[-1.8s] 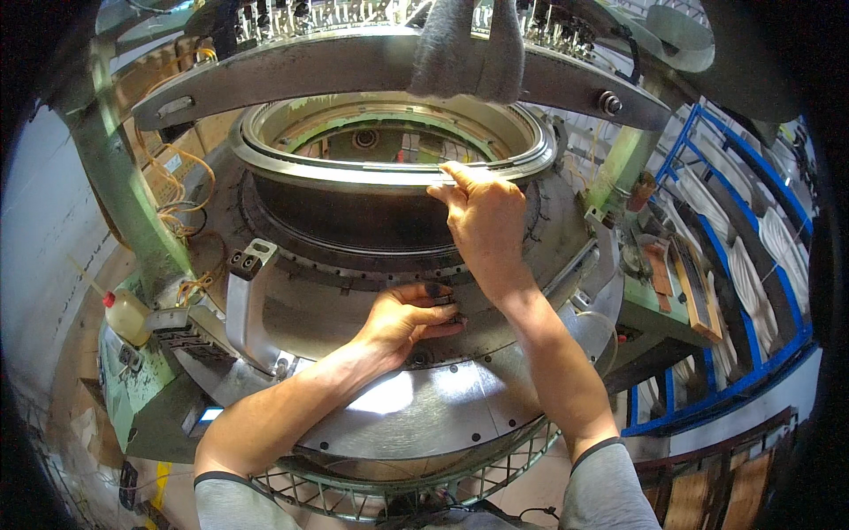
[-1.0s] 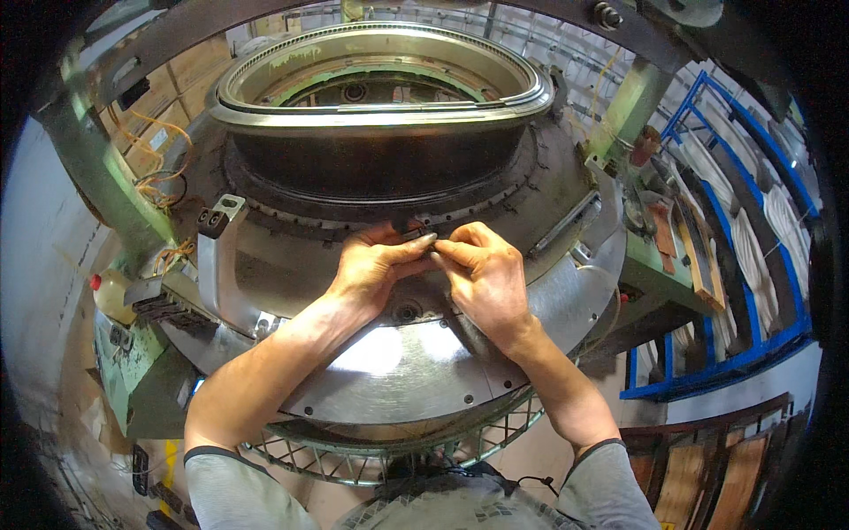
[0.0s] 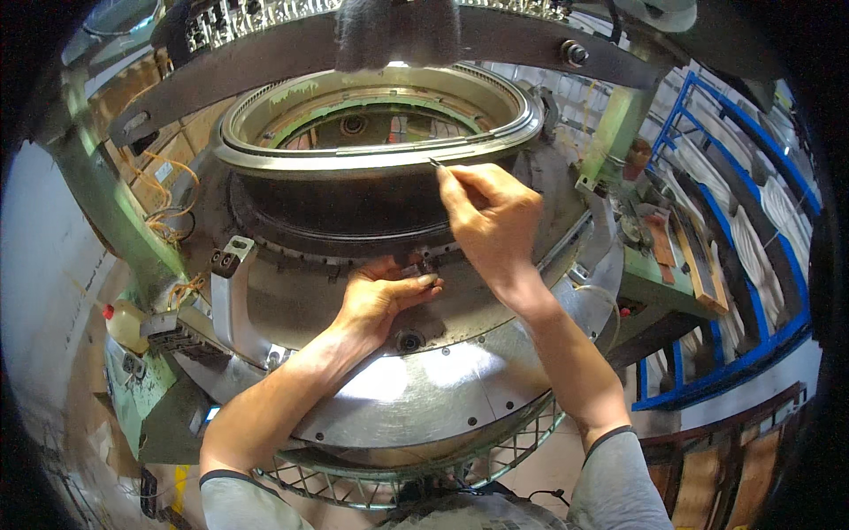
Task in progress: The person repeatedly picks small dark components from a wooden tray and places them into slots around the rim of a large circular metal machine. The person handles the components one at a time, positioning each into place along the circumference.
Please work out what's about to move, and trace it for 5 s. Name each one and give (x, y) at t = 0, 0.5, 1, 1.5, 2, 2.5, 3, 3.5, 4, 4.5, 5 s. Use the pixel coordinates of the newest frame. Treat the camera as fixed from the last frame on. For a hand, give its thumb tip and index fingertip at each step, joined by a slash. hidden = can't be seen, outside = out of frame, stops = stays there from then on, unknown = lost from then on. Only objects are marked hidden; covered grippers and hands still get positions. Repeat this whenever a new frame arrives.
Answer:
bunch of small metal components: (426, 270) (427, 278) (427, 281) (427, 278) (419, 284) (408, 286) (477, 114) (479, 115) hidden hidden hidden
small dark metal component: hidden hidden hidden hidden hidden hidden (480, 104) (480, 108) (466, 140) stops
left hand: (424, 279)/(422, 259) (431, 286)/(429, 268) (433, 290)/(428, 267) (435, 287)/(417, 254) (435, 297)/(411, 291) (425, 300)/(416, 289) (488, 132)/(484, 117) (493, 127)/(486, 115) (465, 138)/(468, 129) (459, 135)/(463, 134) (457, 139)/(465, 135)
right hand: (448, 177)/(451, 173) (423, 170)/(430, 175) (416, 172)/(429, 165) (435, 204)/(436, 196) (428, 292)/(427, 273) (424, 295)/(419, 281) (491, 114)/(481, 103) (487, 113)/(474, 102) (469, 148)/(461, 139) stops

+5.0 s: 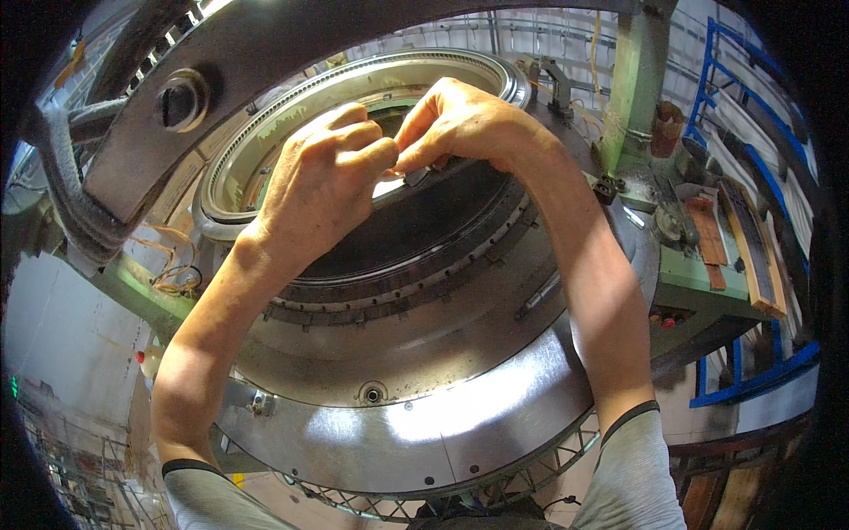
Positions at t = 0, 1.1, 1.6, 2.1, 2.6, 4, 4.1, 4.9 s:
small dark metal component: (394, 168) (395, 167) (401, 164) hidden hidden hidden hidden (425, 139)
left hand: (380, 169)/(382, 165) (399, 170)/(376, 164) (395, 164)/(386, 162) (401, 165)/(400, 163) (403, 160)/(408, 154) (426, 152)/(442, 146) (427, 153)/(442, 146) (427, 158)/(424, 133)
right hand: (398, 173)/(397, 161) (396, 168)/(394, 158) (408, 169)/(401, 158) (425, 162)/(413, 153) (417, 158)/(410, 151) (441, 137)/(437, 139) (441, 137)/(438, 139) (430, 146)/(439, 135)

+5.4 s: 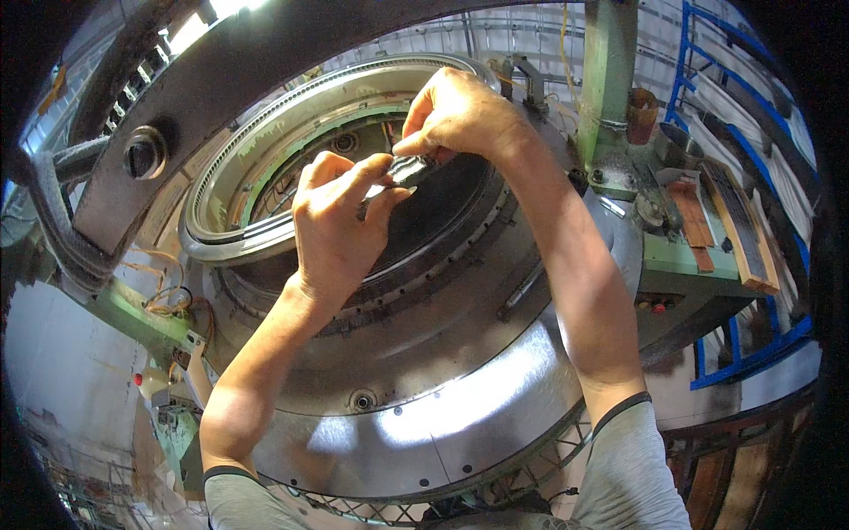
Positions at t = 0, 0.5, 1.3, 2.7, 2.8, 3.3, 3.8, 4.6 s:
bunch of small metal components: (367, 203) (377, 195) (400, 367) (404, 360) stops
left hand: (392, 189)/(387, 161) (397, 184)/(393, 158) (398, 374)/(392, 337) (401, 371)/(401, 350) stops
right hand: (402, 152)/(412, 140) (412, 134)/(414, 122) (378, 206)/(369, 155) (407, 189)/(383, 151) (412, 187)/(386, 150) (397, 170)/(388, 149) (378, 176)/(376, 165) (418, 148)/(421, 152)

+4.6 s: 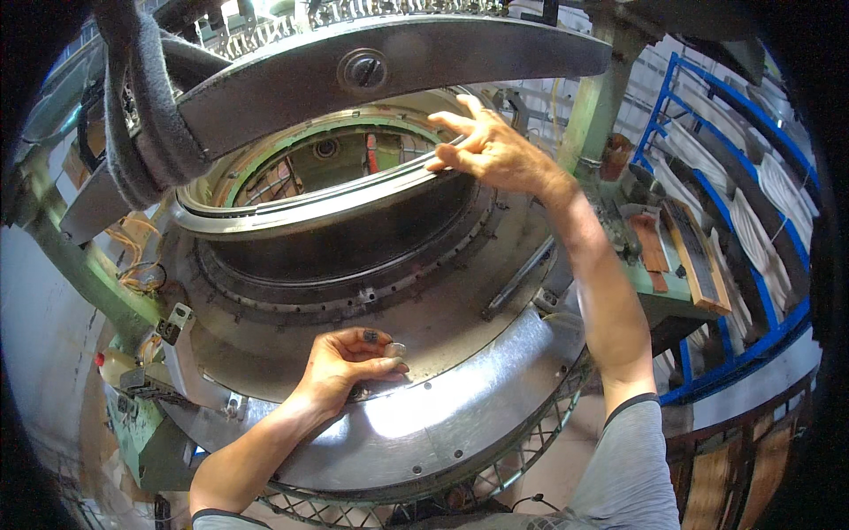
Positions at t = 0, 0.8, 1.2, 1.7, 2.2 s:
bunch of small metal components: (395, 351) (386, 353) (395, 354) (357, 359) (280, 396)
left hand: (392, 361)/(389, 343) (393, 363)/(391, 348) (391, 366)/(394, 341) (352, 356)/(350, 338) (286, 395)/(279, 386)
right hand: (434, 158)/(430, 163) (392, 358)/(389, 342) (479, 337)/(478, 328) (603, 320)/(612, 320) (614, 318)/(598, 306)

